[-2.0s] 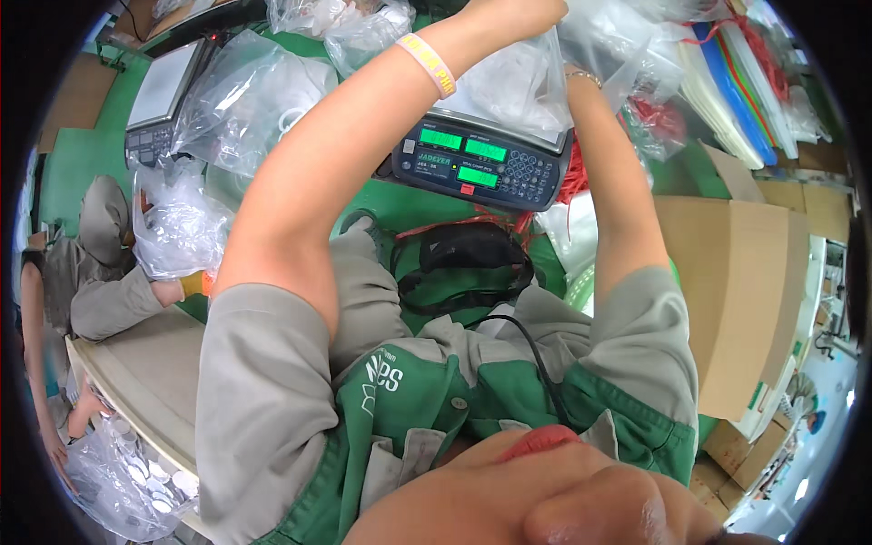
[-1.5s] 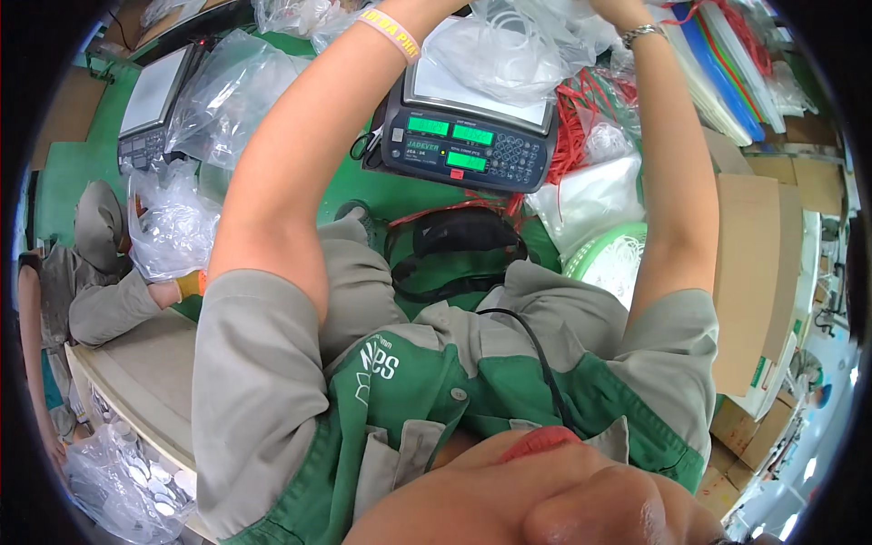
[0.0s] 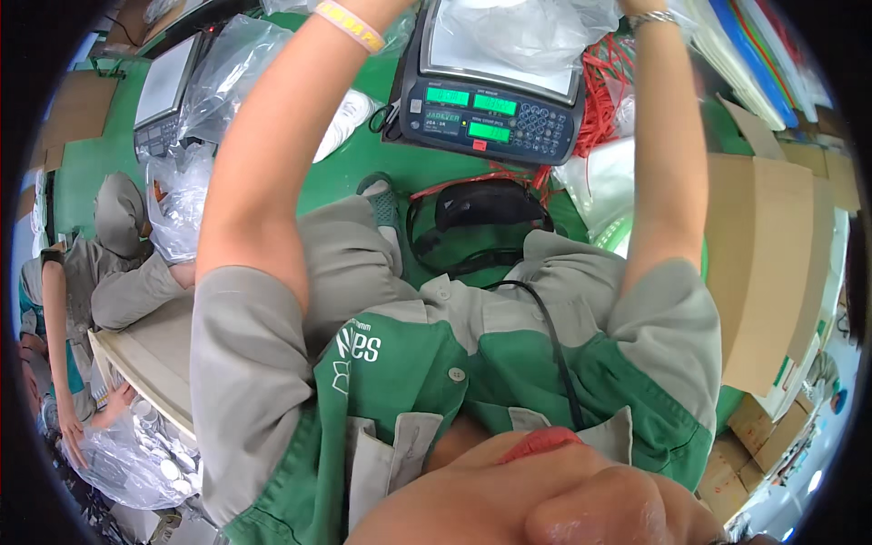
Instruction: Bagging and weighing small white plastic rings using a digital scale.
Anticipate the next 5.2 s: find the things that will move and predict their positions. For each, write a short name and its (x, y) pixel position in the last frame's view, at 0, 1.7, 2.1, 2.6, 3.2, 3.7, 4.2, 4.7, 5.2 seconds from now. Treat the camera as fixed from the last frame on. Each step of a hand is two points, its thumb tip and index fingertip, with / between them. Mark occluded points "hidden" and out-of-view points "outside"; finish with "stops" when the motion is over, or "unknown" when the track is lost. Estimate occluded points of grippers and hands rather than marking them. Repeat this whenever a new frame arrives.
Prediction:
clear plastic bag of white rings: (518, 27) (541, 47) (541, 47) (531, 32) (543, 41) (347, 32) (253, 149) (251, 173) (251, 173)
stack of white plastic rings: hidden hidden hidden hidden hidden hidden (157, 103) (136, 179) (139, 162)
right hand: outside outside outside outside (677, 13)/(669, 6) (699, 207)/(695, 201) (609, 176)/(611, 174) (596, 155)/(602, 155) (621, 157)/(622, 159)

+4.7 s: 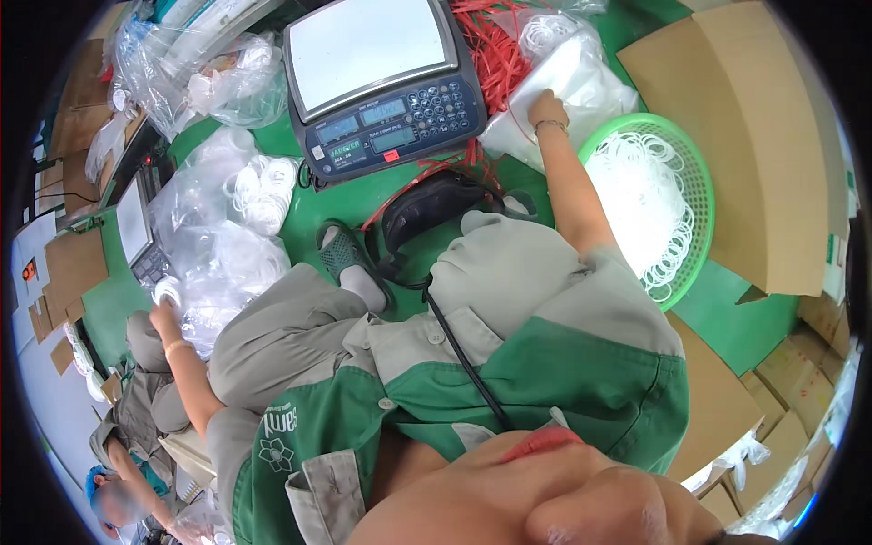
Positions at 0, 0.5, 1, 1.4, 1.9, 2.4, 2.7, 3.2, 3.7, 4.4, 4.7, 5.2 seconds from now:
clear plastic bag: hidden (597, 81) (688, 93) (595, 108) (522, 128) (533, 134) (494, 190) (417, 137) (472, 123) (444, 128) stops
stack of white plastic rings: (168, 293) (161, 283) (278, 87) (475, 130) (445, 132) (485, 131) (505, 145) (570, 151) (611, 160) (567, 174) (560, 176) (539, 206)
single white plastic ring: hidden hidden hidden hidden hidden hidden hidden hidden hidden (406, 185) (408, 182) (510, 180)
left hand: (173, 292)/(168, 293) (158, 288)/(151, 285) (262, 56)/(282, 36) (513, 104)/(549, 104) (480, 112)/(501, 120) (493, 112)/(519, 113) (503, 140)/(516, 130) (551, 166)/(558, 130) (486, 115)/(497, 118) (386, 164)/(382, 166) (416, 192)/(413, 188) (513, 157)/(516, 154)
right hand: (547, 103)/(554, 99) (569, 92)/(575, 94) (752, 96)/(734, 68) (638, 132)/(633, 135) (548, 163)/(555, 167) (558, 162)/(565, 167) (559, 162)/(558, 160) (566, 150)/(558, 142) (608, 157)/(606, 134) (566, 166)/(567, 153) (559, 168)/(559, 155) (530, 189)/(527, 179)

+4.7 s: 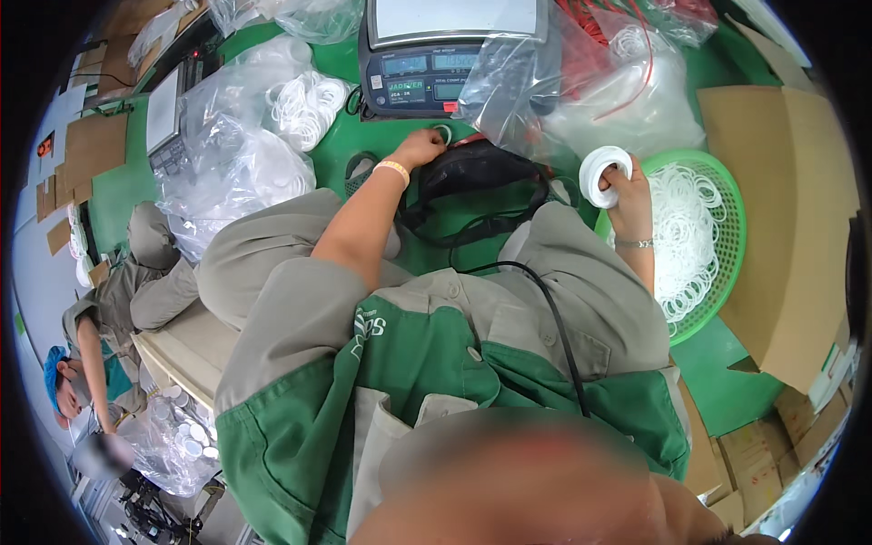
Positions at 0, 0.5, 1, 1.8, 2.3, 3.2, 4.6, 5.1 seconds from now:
clear plastic bag: (507, 90) (507, 90) (557, 90) (676, 141) (684, 167) (641, 145) (639, 131) (623, 119)
stack of white plastic rings: (605, 176) (577, 199) (585, 195) (693, 217) (611, 158) (635, 117) (631, 114) (615, 102)
single white plastic ring: (439, 135) (556, 163) (576, 162) hidden hidden hidden hidden hidden
left hand: (444, 147)/(441, 143) (566, 141)/(567, 139) (513, 68)/(502, 68) (583, 77)/(584, 85) (588, 169)/(608, 180) (589, 64)/(613, 52) (552, 73)/(587, 76) (571, 63)/(572, 53)
right hand: (606, 167)/(610, 155) (573, 179)/(572, 168) (585, 174)/(589, 173) (705, 201)/(706, 185) (636, 140)/(628, 122) (632, 260)/(675, 257) (642, 196)/(659, 205) (637, 184)/(651, 199)

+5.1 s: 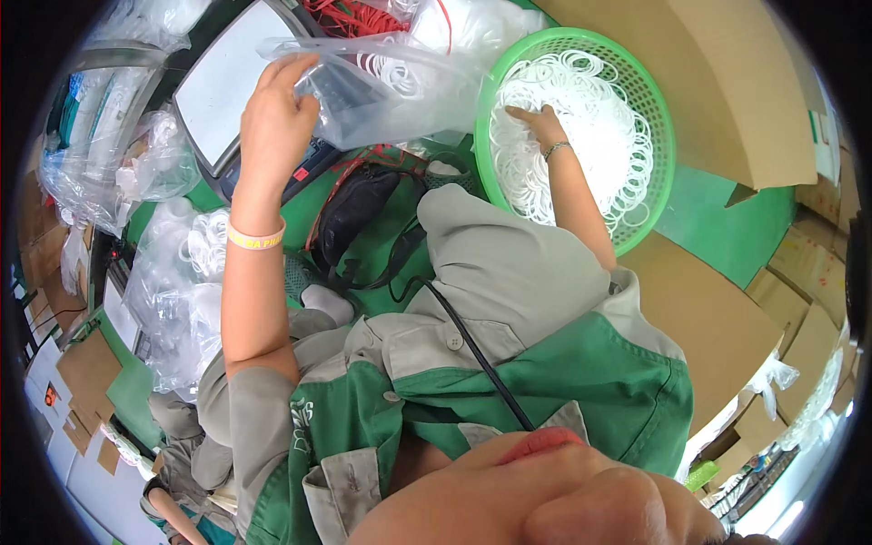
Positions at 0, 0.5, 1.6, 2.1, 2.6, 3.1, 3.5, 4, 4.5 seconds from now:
clear plastic bag: (384, 90) (380, 79) (426, 90) (452, 83) (456, 65) (428, 59) (327, 56) (211, 77) (198, 85)
handful of white plastic rings: (525, 129) (593, 114) (530, 184) (633, 142) (553, 33) hidden hidden hidden hidden
left hand: (322, 80)/(322, 68) (318, 90)/(320, 48) (362, 80)/(375, 36) (385, 84)/outside (430, 87)/outside (303, 30)/outside unknown
right hand: (512, 108)/(543, 109) (585, 124)/(589, 117) (550, 199)/(552, 174) (610, 144)/(625, 122) (483, 71)/(487, 42) (479, 28)/(476, 15) unknown

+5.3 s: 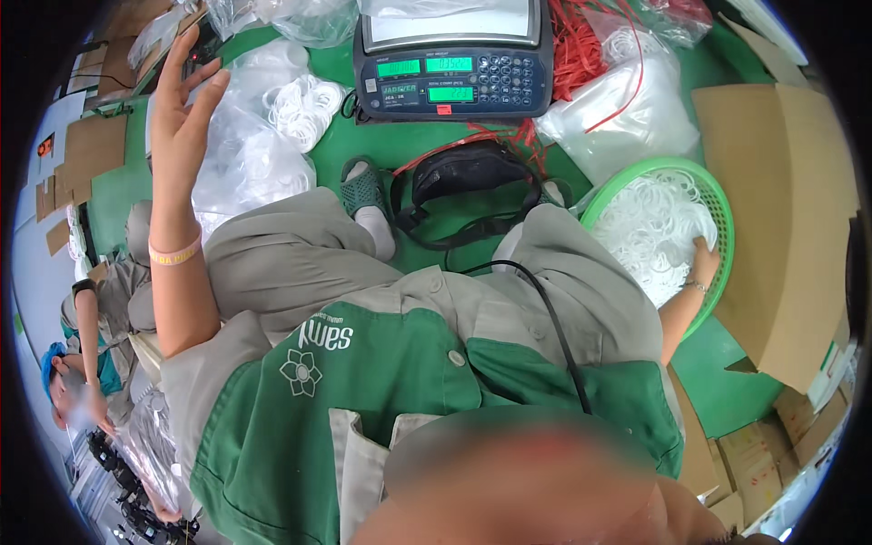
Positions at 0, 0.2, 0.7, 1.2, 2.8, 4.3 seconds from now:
handful of white plastic rings: (688, 232) (705, 259) (721, 279) outside hidden hidden
left hand: (215, 71)/(196, 30) (239, 65)/(225, 25) (226, 88)/(219, 42) (238, 120)/(226, 61) (267, 97)/(269, 48) (267, 96)/(275, 58)
right hand: (694, 238)/(703, 239) (711, 269)/(719, 264) (717, 301)/(722, 292) (730, 8)/outside (646, 219)/(667, 217) (679, 245)/(686, 235)

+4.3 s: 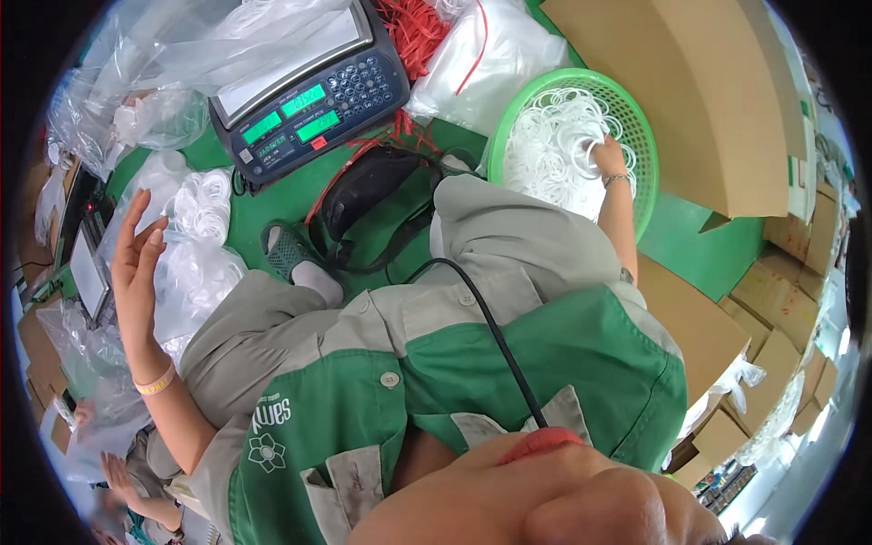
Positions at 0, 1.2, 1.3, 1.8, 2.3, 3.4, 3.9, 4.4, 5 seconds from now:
clear plastic bag: (252, 34) (252, 34) (252, 34) (252, 34) (252, 34) (258, 32) (167, 151) (142, 207) (145, 198)
small bunch of white plastic rings: (589, 150) outside outside outside (494, 11) hidden hidden hidden hidden
left hand: (154, 232)/(144, 194) (155, 312)/(131, 252) (158, 312)/(135, 255) (153, 268)/(138, 221) (149, 267)/(137, 221) (144, 119)/(132, 17) unknown
right hand: (587, 144)/(589, 132) outside outside outside (485, 19)/(474, 10) (570, 156)/(574, 134) (553, 149)/(555, 133) (563, 129)/(565, 121) (431, 82)/(424, 71)

